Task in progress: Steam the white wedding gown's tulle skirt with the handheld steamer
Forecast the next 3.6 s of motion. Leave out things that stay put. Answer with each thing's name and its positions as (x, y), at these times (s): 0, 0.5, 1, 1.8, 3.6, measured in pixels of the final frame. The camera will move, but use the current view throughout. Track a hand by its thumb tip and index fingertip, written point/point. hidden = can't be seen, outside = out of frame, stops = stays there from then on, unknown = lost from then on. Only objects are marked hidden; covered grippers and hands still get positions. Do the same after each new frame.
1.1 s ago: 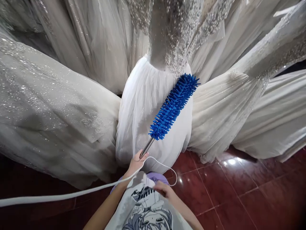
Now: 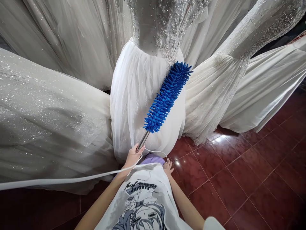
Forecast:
blue microfiber duster: (165, 102) (165, 102) (164, 101) (164, 99) (176, 95)
left hand: (144, 146)/(139, 152) (142, 146)/(139, 151) (142, 146)/(136, 152) (141, 144)/(135, 149) (165, 131)/(160, 129)

